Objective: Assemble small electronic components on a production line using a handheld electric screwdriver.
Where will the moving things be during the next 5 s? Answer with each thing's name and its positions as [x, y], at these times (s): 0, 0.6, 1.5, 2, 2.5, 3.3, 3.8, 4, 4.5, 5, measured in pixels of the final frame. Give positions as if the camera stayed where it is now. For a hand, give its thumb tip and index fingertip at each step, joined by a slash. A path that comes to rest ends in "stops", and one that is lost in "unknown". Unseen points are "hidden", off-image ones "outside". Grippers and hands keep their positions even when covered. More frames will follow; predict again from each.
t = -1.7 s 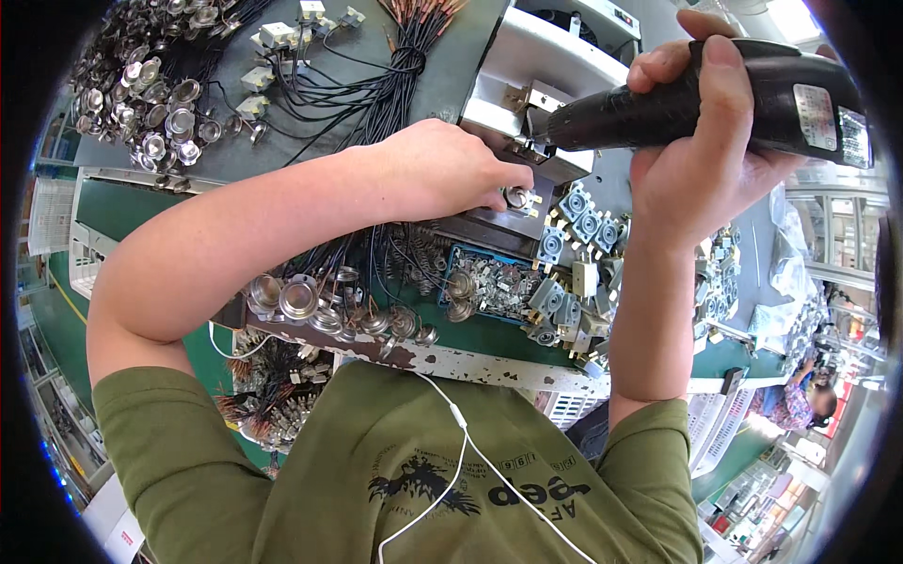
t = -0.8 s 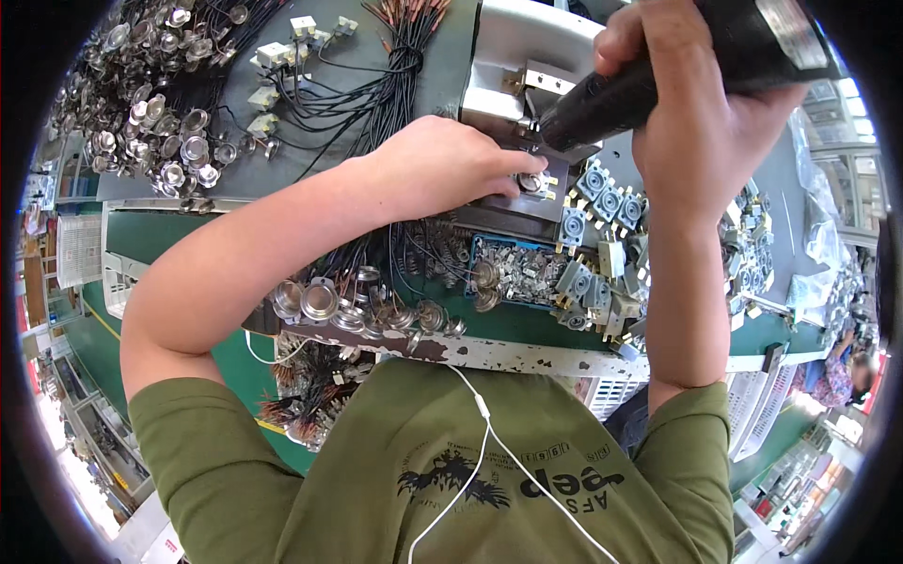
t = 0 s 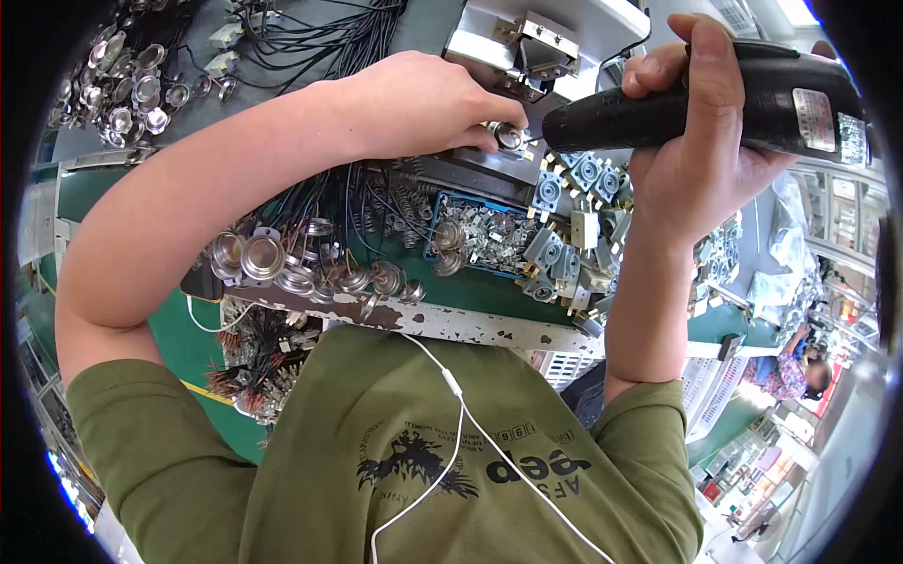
black electric screwdriver: [701, 104] [693, 108] [683, 134] [747, 114] [727, 32] [688, 9] [716, 91] [680, 73] [565, 84] [618, 54]
left hand: [487, 148]/[509, 126] [488, 145]/[516, 123] [498, 198]/[509, 186] [491, 237]/[491, 232] [488, 237]/[501, 228] [471, 141]/[476, 133] [480, 143]/[477, 133] [474, 145]/[471, 136] [478, 133]/[476, 109] [483, 148]/[480, 115]
right hand: [702, 32]/[688, 31] [683, 33]/[677, 32] [764, 94]/[763, 62] [807, 82]/[801, 56] outside unknown

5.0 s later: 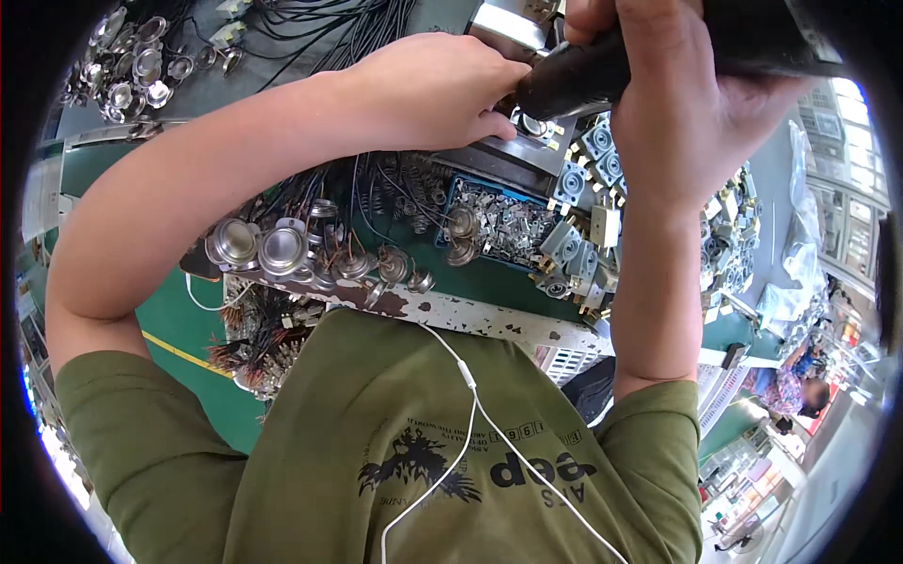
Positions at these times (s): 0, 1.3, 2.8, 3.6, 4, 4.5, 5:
black electric screwdriver: [663, 45] [755, 41] stops
small coiled metal spring: hidden hidden hidden [473, 85] [484, 80] [486, 48] [473, 78]
left hand: [500, 134]/[498, 98] [412, 34]/[422, 12] [374, 75]/[404, 58] [460, 104]/[470, 67] [468, 92]/[487, 60] [480, 64]/[491, 42] [465, 89]/[461, 61]
right hand: outside [618, 220]/[638, 197] [492, 138]/[496, 127] [493, 100]/[487, 92] [510, 82]/[512, 102] [498, 85]/[506, 50] [505, 58]/[487, 108]

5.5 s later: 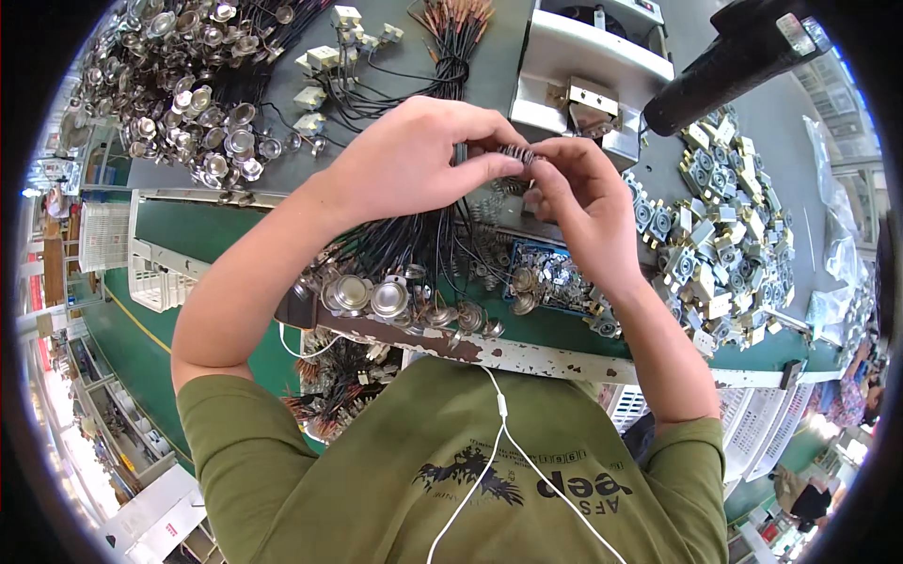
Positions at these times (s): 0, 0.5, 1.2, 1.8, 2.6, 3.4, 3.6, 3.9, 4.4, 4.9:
small coiled metal spring: [518, 155] [518, 152] [504, 148] [525, 159] [532, 164] [525, 151] [527, 145] [529, 149] [532, 155] [539, 165]
right hand: [533, 169]/[533, 149] [535, 143]/[520, 161] [532, 170]/[531, 164] [540, 179]/[543, 145] [538, 173]/[545, 159] [534, 165]/[533, 153] [536, 161]/[534, 150] [535, 168]/[536, 154] [546, 165]/[528, 158] [555, 151]/[530, 176]

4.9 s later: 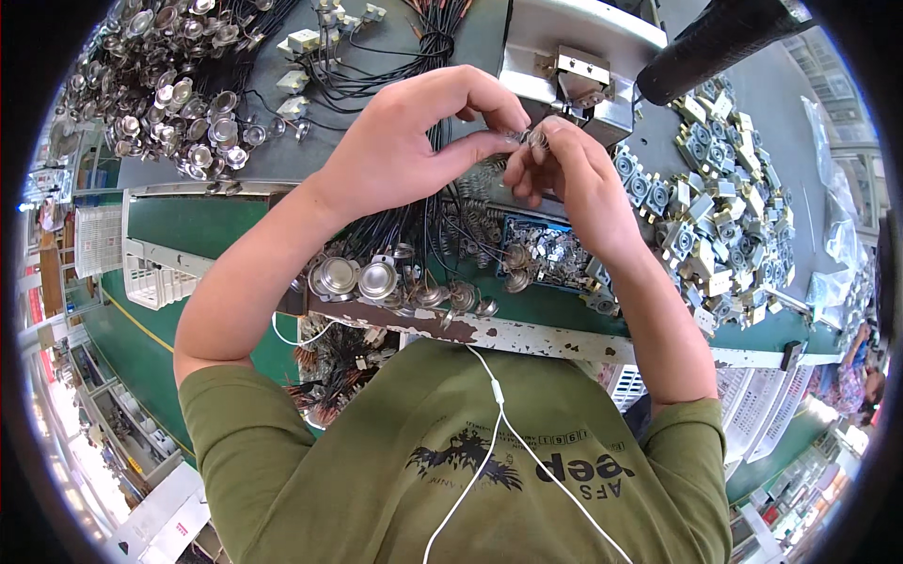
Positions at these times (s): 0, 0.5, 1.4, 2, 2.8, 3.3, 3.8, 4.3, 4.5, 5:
grey switch block with brass tabs: hidden hidden hidden [540, 167] [556, 166] [566, 165] stops
small coiled metal spring: [528, 138] [510, 127] [510, 120] hidden hidden hidden hidden hidden hidden hidden
round metal cap with black wire: hidden hidden hidden hidden hidden [542, 281] [515, 240] hidden hidden hidden
left hand: [509, 147]/[511, 121] [505, 141]/[500, 112] [507, 137]/[516, 117] [425, 237]/[429, 230] [415, 228]/[435, 206] [421, 218]/[433, 213] [412, 211]/[425, 208] [427, 213]/[433, 200] [485, 133]/[496, 117] [562, 167]/[558, 153]
right hand: [545, 124]/[519, 151] [520, 142]/[521, 126] [538, 122]/[514, 108] [534, 174]/[520, 139] [483, 180]/[490, 176] [535, 295]/[519, 249] [537, 251]/[535, 225] [594, 195]/[573, 148] [582, 247]/[568, 200] [577, 242]/[575, 208]

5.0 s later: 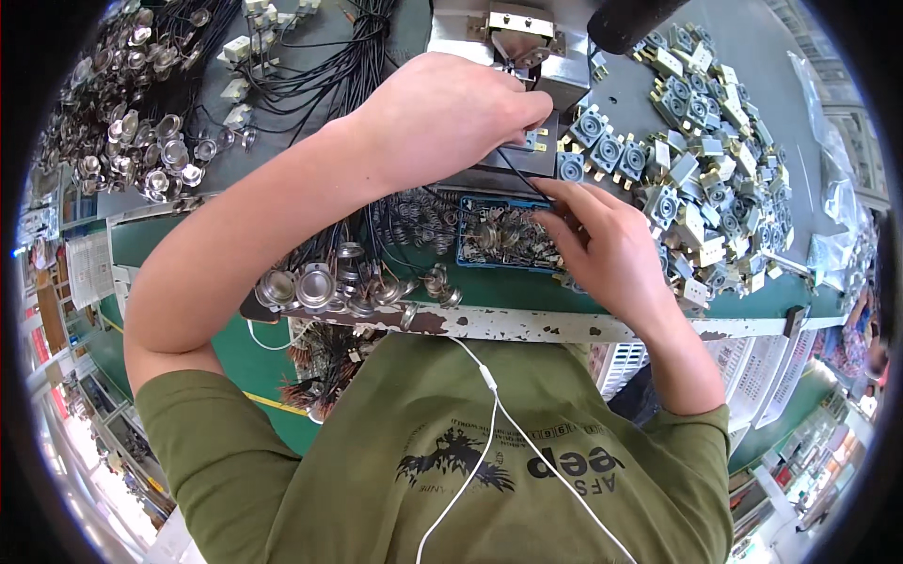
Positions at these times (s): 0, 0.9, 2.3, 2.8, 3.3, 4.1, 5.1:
black electric screwdriver: [642, 14] [642, 14] [642, 14] [654, 9] [706, 3] outside [685, 54]
round metal cap with black wire: hidden [621, 142] [535, 127] [515, 132] stops
left hand: [515, 137]/[509, 123] [490, 137]/[491, 123] [494, 146]/[540, 111] [488, 140]/[515, 118] [493, 142]/[517, 122] [496, 146]/[527, 123] [497, 140]/[522, 117]
right hand: [543, 218]/[536, 180] [610, 156]/[617, 107] [663, 118]/[652, 69] unknown

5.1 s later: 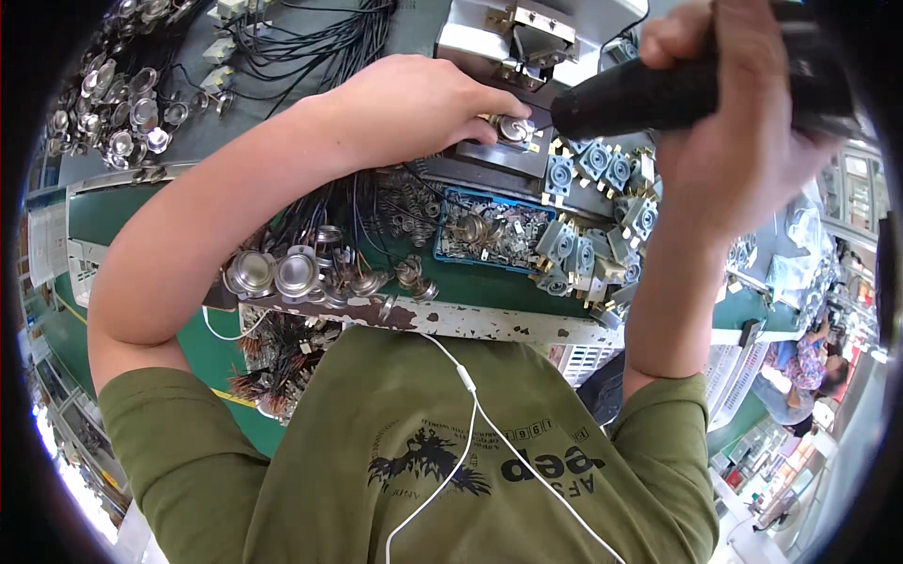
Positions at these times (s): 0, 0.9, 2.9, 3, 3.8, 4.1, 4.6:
black electric screwdriver: [701, 85] [677, 85] [732, 33] [718, 14] outside outside [561, 8]
left hand: [489, 135]/[516, 115] [485, 132]/[514, 115] [529, 230]/[537, 223] [523, 227]/[532, 222] [474, 125]/[466, 110] [473, 131]/[462, 115] [483, 141]/[470, 123]

